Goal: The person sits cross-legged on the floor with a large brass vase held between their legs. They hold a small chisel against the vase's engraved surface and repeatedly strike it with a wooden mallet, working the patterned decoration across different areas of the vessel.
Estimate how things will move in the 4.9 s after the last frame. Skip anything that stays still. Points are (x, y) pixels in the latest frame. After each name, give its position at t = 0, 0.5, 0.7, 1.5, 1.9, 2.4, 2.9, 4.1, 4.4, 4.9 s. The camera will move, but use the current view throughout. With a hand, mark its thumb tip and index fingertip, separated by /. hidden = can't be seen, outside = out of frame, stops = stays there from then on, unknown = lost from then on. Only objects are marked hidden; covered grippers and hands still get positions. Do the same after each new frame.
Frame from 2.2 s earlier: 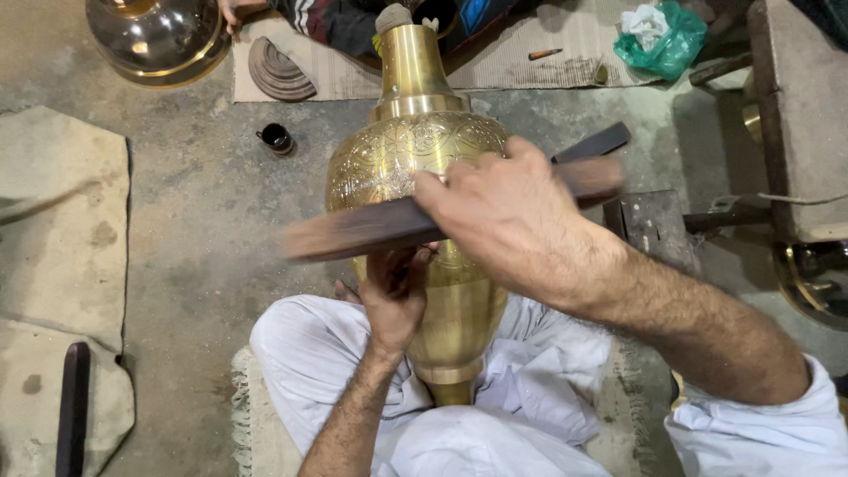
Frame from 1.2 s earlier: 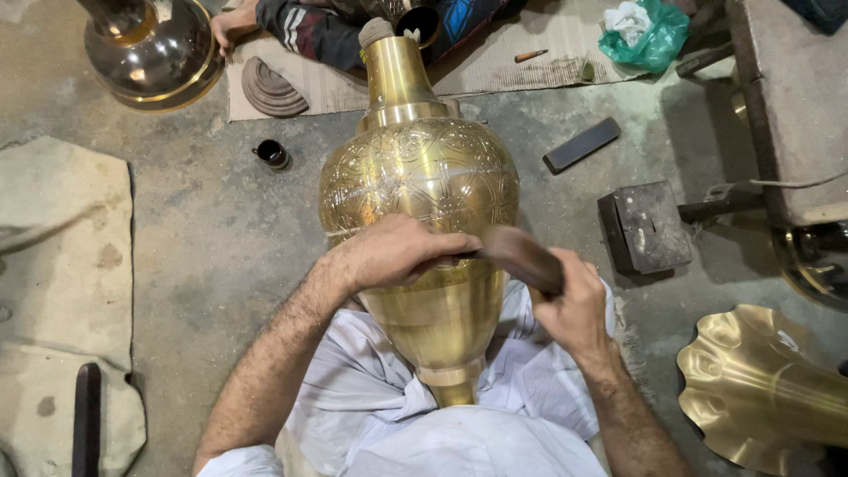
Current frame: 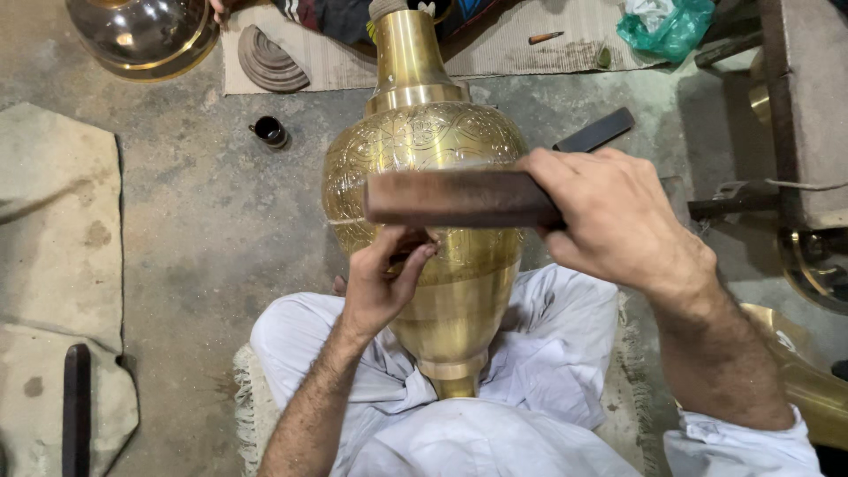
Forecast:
dark wooden mallet stick: (497, 199) (531, 223) (538, 239) (520, 208) (461, 201) (518, 195) (519, 214) (560, 237) (564, 210) (533, 205)
small metal chisel: (415, 238) (418, 221) (425, 218) (397, 259) (402, 239) (416, 233) (439, 213) (460, 233) (451, 223) (395, 247)
left hand: (425, 250)/(418, 224) (427, 245)/(422, 211) (430, 243)/(424, 208) (419, 252)/(398, 230) (419, 250)/(403, 235) (418, 245)/(415, 220) (434, 237)/(445, 202) (444, 250)/(470, 222) (437, 249)/(451, 215) (414, 253)/(394, 239)
right hand: (543, 225)/(526, 180) (551, 250)/(555, 215) (547, 270)/(563, 245) (513, 213)/(503, 184) (495, 186)/(488, 170) (541, 204)/(520, 171) (549, 251)/(554, 218) (539, 254)/(560, 232) (548, 241)/(570, 214) (549, 218)/(535, 188)

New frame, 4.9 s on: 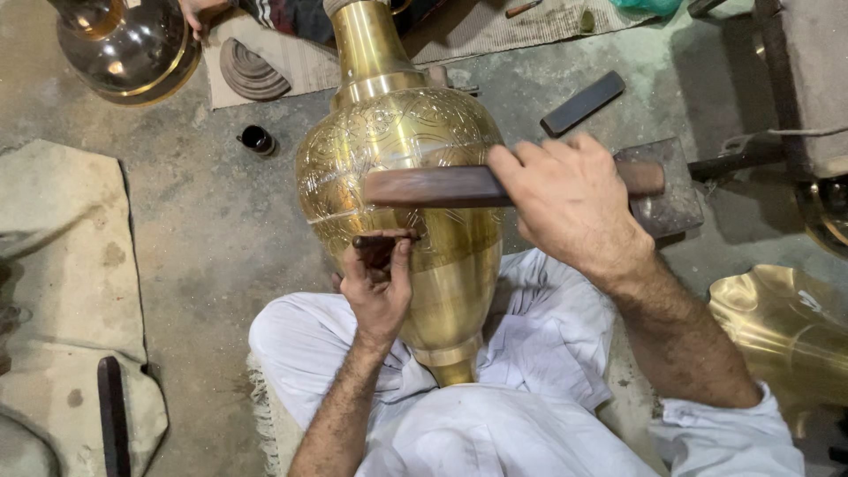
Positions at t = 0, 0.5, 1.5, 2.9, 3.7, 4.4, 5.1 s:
dark wooden mallet stick: (510, 184) (436, 191) (392, 181) (520, 237) (580, 206) (532, 213) (474, 203)
small metal chisel: (382, 240) (384, 237) (382, 227) (449, 230) (439, 221) (455, 227) (399, 245)
left hand: (402, 244)/(380, 233) (402, 245)/(382, 231) (399, 236)/(384, 222) (422, 246)/(453, 221) (421, 239)/(442, 213) (427, 247)/(455, 217) (405, 248)/(402, 227)
right hand: (528, 196)/(509, 167) (437, 194)/(426, 163) (445, 181)/(416, 154) (493, 275)/(506, 256) (524, 239)/(541, 232) (520, 250)/(541, 229) (515, 202)/(500, 186)

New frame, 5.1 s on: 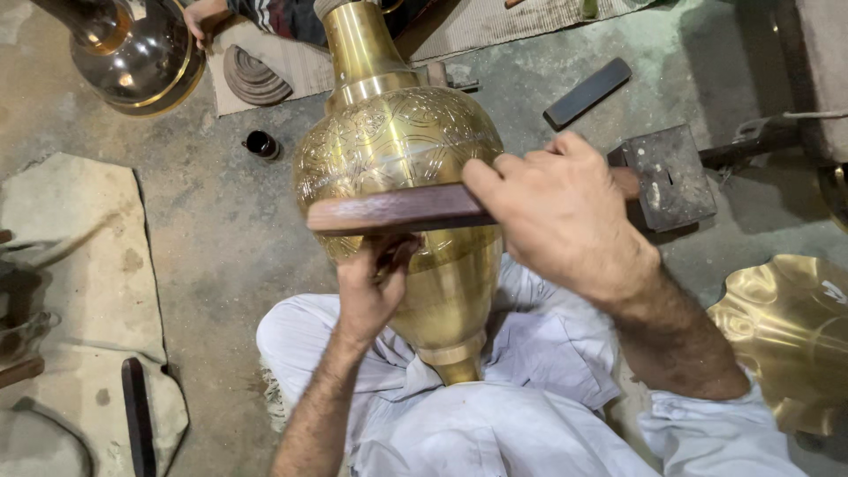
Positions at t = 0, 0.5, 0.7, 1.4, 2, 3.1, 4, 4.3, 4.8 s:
dark wooden mallet stick: (470, 203) (430, 181) (440, 212) (480, 194) (515, 256) (506, 212) (510, 239) (533, 256) (529, 251)
small metal chisel: (400, 245) (387, 247) (394, 243) (418, 231) (454, 244) (420, 224) (442, 240) (466, 246) (418, 191)
left hand: (407, 248)/(402, 227) (407, 254)/(386, 242) (406, 260)/(392, 248) (415, 243)/(422, 215) (429, 255)/(468, 238) (415, 249)/(418, 212) (423, 250)/(460, 229) (421, 251)/(469, 242) (419, 221)/(428, 184)
right hand: (512, 200)/(495, 185) (474, 181)/(450, 148) (439, 222)/(433, 186) (532, 203)/(514, 176) (512, 273)/(531, 258) (540, 235)/(544, 215) (525, 258)/(534, 236) (512, 268)/(536, 259) (512, 281)/(531, 269)

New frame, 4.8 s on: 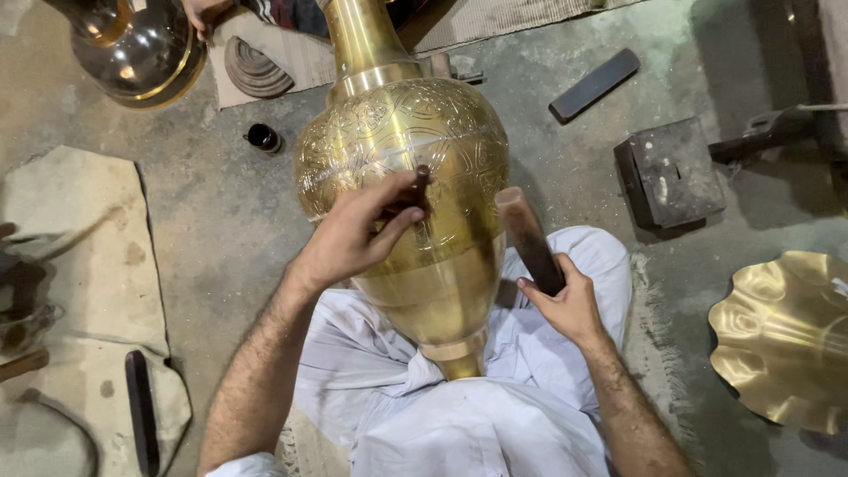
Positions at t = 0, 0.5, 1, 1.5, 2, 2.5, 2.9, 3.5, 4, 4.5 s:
dark wooden mallet stick: (533, 246) (527, 212) (510, 125) (484, 146) (579, 110) (609, 121) (530, 174) (512, 158) (439, 156) (408, 156)
small metal chisel: (420, 186) (423, 189) (437, 192) (442, 196) (457, 193) (464, 201) (467, 201) (445, 192) (415, 200) (400, 205)
left hand: (421, 215)/(431, 178) (419, 218)/(424, 179) (427, 217)/(440, 180) (433, 219)/(445, 186) (442, 219)/(462, 183) (440, 224)/(465, 187) (447, 220)/(469, 189) (429, 215)/(443, 180) (416, 217)/(411, 193) (410, 223)/(397, 202)
right hand: (515, 276)/(534, 265) (540, 255)/(558, 229) (538, 192)/(546, 151) (543, 191)/(541, 144) (541, 177)/(571, 159) (536, 202)/(558, 193) (546, 209)/(561, 182) (542, 192)/(552, 155) (509, 155)/(504, 131) (487, 155)/(469, 119)

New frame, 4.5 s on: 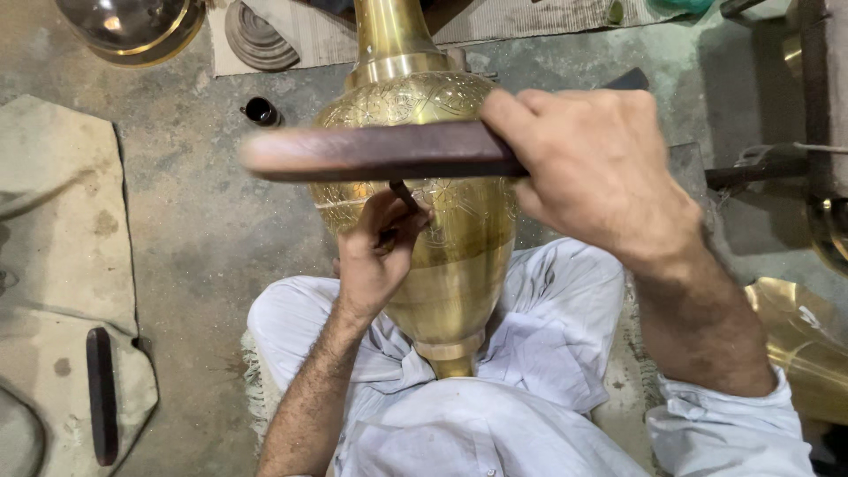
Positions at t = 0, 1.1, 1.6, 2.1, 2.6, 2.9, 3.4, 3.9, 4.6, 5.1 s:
dark wooden mallet stick: (431, 150) (469, 152) (565, 173) (544, 206) (547, 181) (593, 153) (564, 133) (503, 166) (489, 149) (526, 155)
small metal chisel: (407, 199) (428, 202) (419, 187) (462, 196) (465, 199) (460, 197) (442, 193) (431, 191) (433, 193) (440, 193)
left hand: (415, 218)/(405, 195) (424, 228)/(424, 199) (418, 215)/(424, 172) (447, 217)/(468, 185) (448, 220)/(471, 189) (448, 218)/(465, 193) (434, 219)/(445, 180) (430, 215)/(431, 175) (428, 213)/(434, 180) (432, 220)/(439, 179)
right hand: (512, 157)/(500, 119) (536, 177)/(528, 140) (536, 235)/(559, 202) (548, 251)/(569, 227) (552, 210)/(571, 191) (551, 196)/(573, 179) (542, 193)/(567, 152) (544, 196)/(550, 171) (529, 164)/(524, 144) (549, 186)/(549, 150)

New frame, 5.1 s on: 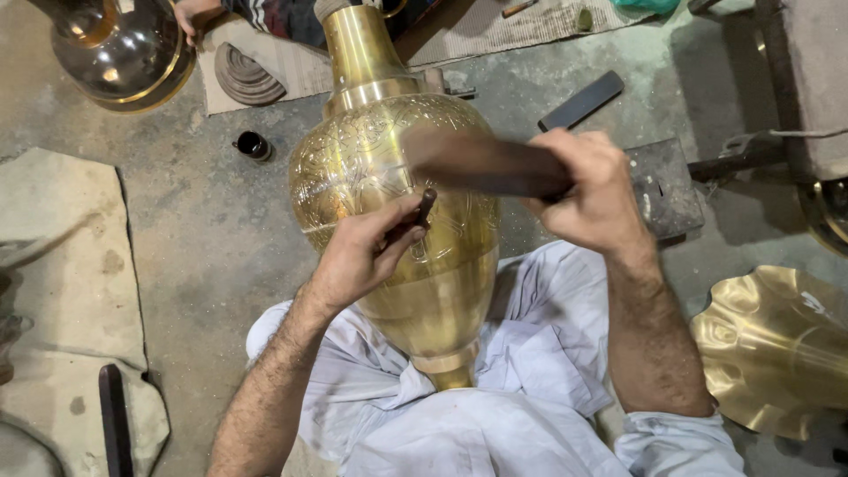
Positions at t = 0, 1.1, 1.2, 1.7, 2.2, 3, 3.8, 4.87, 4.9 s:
dark wooden mallet stick: (504, 166) (516, 203) (517, 202) (507, 148) (546, 147) (514, 230) (507, 195) (508, 200) (496, 212)
small metal chisel: (424, 209) (445, 221) (430, 212) (418, 217) (429, 221) (425, 228) (407, 232) (430, 237) (421, 247)
left hand: (419, 235)/(422, 195) (424, 246)/(438, 218) (424, 234)/(441, 201) (416, 244)/(416, 206) (420, 247)/(424, 214) (422, 254)/(428, 218) (405, 256)/(404, 222) (411, 263)/(420, 245) (413, 262)/(426, 242)
right hand: (530, 193)/(524, 160) (538, 226)/(542, 191) (530, 232)/(537, 198) (524, 189)/(541, 163) (524, 192)/(541, 154) (535, 255)/(544, 235) (547, 204)/(541, 177) (539, 221)/(530, 191) (543, 221)/(533, 190)

